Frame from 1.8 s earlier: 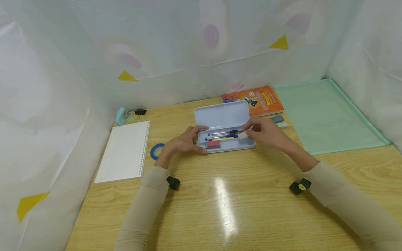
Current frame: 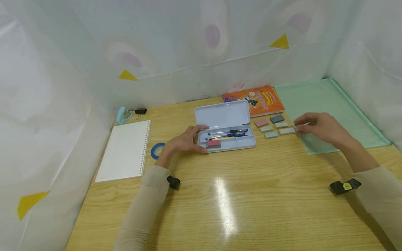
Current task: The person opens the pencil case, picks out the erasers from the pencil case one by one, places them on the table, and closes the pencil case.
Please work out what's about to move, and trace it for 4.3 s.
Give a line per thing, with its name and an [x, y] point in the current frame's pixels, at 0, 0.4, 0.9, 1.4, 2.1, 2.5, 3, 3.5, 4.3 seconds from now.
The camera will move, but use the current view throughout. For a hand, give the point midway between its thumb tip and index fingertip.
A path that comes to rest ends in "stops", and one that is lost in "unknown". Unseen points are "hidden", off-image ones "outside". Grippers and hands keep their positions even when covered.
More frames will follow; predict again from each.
bright pink eraser: [214, 143] [214, 143] [214, 143] [213, 143] [215, 142] [232, 136] [262, 134] [272, 139] [274, 141]
right hand: [297, 126] [271, 133] [231, 139] [215, 142] [218, 143] [236, 137] [263, 132] [277, 137] [282, 137]

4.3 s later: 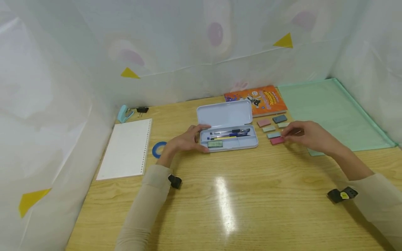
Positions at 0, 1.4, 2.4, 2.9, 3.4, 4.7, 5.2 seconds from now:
green patterned eraser: [215, 144] [214, 144] [216, 146] [215, 145] [216, 146] [293, 135] [294, 136]
right hand: [285, 137] [217, 142] [221, 142] [220, 145] [221, 142] [299, 129] [300, 131]

